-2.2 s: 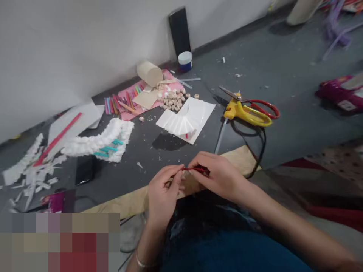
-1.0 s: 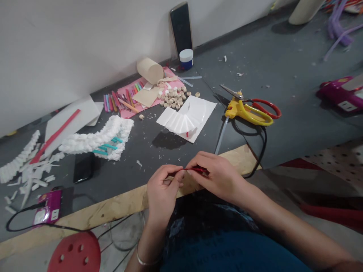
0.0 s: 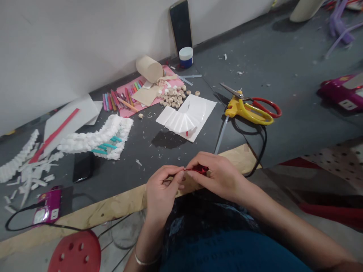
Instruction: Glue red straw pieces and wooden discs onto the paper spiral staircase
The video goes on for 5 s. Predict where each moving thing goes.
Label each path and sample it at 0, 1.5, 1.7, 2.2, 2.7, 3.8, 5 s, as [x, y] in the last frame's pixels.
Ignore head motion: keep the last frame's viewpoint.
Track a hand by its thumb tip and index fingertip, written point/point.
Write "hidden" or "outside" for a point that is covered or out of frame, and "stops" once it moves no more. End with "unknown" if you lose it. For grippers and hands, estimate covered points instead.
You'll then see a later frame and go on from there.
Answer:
red paper piece: [196, 170] [196, 171] [196, 169] [189, 162] [191, 189] [186, 162] [187, 159]
white paper spiral staircase: [187, 118] [187, 118] [187, 118] [187, 118] [187, 118] [164, 119] [162, 119]
left hand: [183, 171]/[186, 171] [185, 171]/[182, 175] [180, 168]/[179, 171] [167, 171]/[167, 174] [185, 173]/[187, 166] [177, 151]/[180, 153] [177, 157]/[179, 160]
right hand: [190, 171]/[188, 173] [194, 172]/[189, 174] [192, 171]/[189, 173] [197, 153]/[201, 164] [186, 172]/[199, 180] [190, 133]/[184, 138] [173, 102]/[177, 103]

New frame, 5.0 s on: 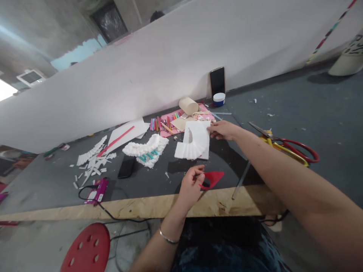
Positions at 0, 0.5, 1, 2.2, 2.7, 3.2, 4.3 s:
red paper piece: [212, 179] [217, 158] [193, 141] [211, 215] [208, 201] [222, 206] [224, 219]
white paper spiral staircase: [195, 141] [200, 132] [206, 120] [196, 151] stops
left hand: [203, 174]/[204, 178] [210, 150]/[212, 154] [186, 137]/[190, 139] [201, 199]/[205, 206] [198, 191]/[204, 195] [202, 186]/[210, 189] [202, 190]/[208, 192]

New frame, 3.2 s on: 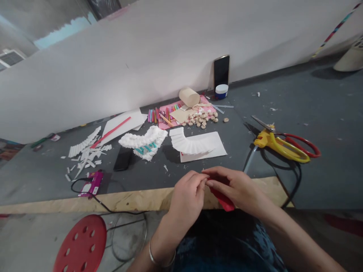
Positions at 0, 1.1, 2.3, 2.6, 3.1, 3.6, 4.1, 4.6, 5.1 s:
red paper piece: [223, 199] [225, 212] [223, 210] [224, 211] [225, 208] [222, 207] [219, 204] [212, 199] [214, 199]
left hand: [204, 179]/[212, 182] [204, 183]/[209, 185] [208, 183]/[208, 185] [209, 183]/[207, 186] [212, 186]/[205, 187] [213, 190]/[206, 191] [213, 191]/[212, 189] [205, 178]/[204, 190] [209, 181]/[205, 186]
right hand: [207, 180]/[201, 175] [214, 185]/[210, 190] [214, 186]/[211, 191] [215, 188]/[211, 191] [218, 190]/[212, 193] [215, 189]/[212, 191] [214, 184]/[216, 193] [209, 183]/[208, 186] [211, 184]/[211, 191]

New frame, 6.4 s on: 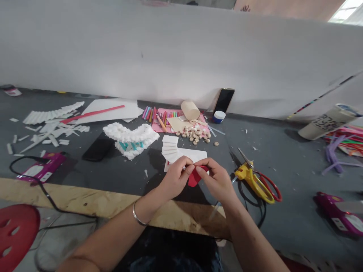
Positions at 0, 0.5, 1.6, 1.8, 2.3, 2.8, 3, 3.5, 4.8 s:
red paper piece: [195, 177] [194, 180] [195, 176] [195, 176] [195, 170] [194, 173] [197, 169] [197, 170] [195, 180]
red and yellow scissors: [261, 179] [261, 179] [261, 179] [261, 179] [261, 179] [261, 179] [261, 179] [261, 179] [257, 172]
left hand: [195, 165]/[193, 171] [196, 165]/[188, 178] [197, 169]/[193, 177] [196, 167]/[193, 177] [196, 169]/[191, 172] [197, 167]/[192, 174] [198, 168]/[192, 172] [200, 174]/[195, 175] [199, 184]/[193, 185]
right hand: [197, 167]/[195, 167] [198, 167]/[197, 170] [199, 168]/[197, 168] [198, 169]/[197, 169] [198, 167]/[197, 168] [198, 168]/[197, 168] [198, 168]/[197, 165] [199, 169]/[198, 170] [256, 182]/[255, 174]

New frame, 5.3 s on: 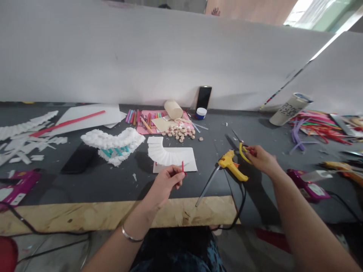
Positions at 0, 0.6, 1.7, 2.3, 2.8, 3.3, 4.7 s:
red paper piece: [183, 168] [190, 153] [183, 152] [189, 156] [188, 156] [187, 158] [193, 167]
yellow hot glue gun: [229, 161] [227, 159] hidden [210, 154] [211, 154] [213, 154] [222, 163]
left hand: [188, 174]/[182, 176] [196, 157]/[191, 160] [189, 155]/[183, 158] [193, 160]/[188, 161] [193, 161]/[190, 162] [194, 162]/[187, 164] [204, 176]/[191, 175]
right hand: [246, 153]/[247, 153] [230, 170]/[229, 164] unknown

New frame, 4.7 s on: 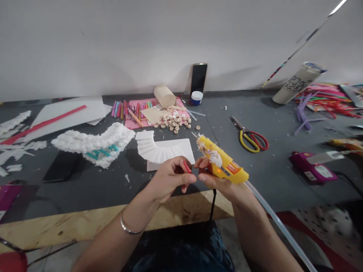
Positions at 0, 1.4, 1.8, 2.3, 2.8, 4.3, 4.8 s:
red paper piece: [187, 167] [190, 166] [195, 169] [200, 163] [197, 160] [185, 152] [183, 151]
yellow hot glue gun: [222, 162] [223, 151] [228, 152] [228, 152] [228, 152] hidden [226, 187]
left hand: [201, 177]/[187, 176] [201, 177]/[188, 171] [202, 175]/[191, 172] [204, 177]/[196, 172] [201, 169]/[195, 169] [190, 157]/[186, 162] [188, 158]/[185, 160]
right hand: [199, 177]/[202, 168] [226, 161]/[224, 154] [201, 175]/[200, 170] [198, 168]/[200, 171] [201, 167]/[198, 169] unknown

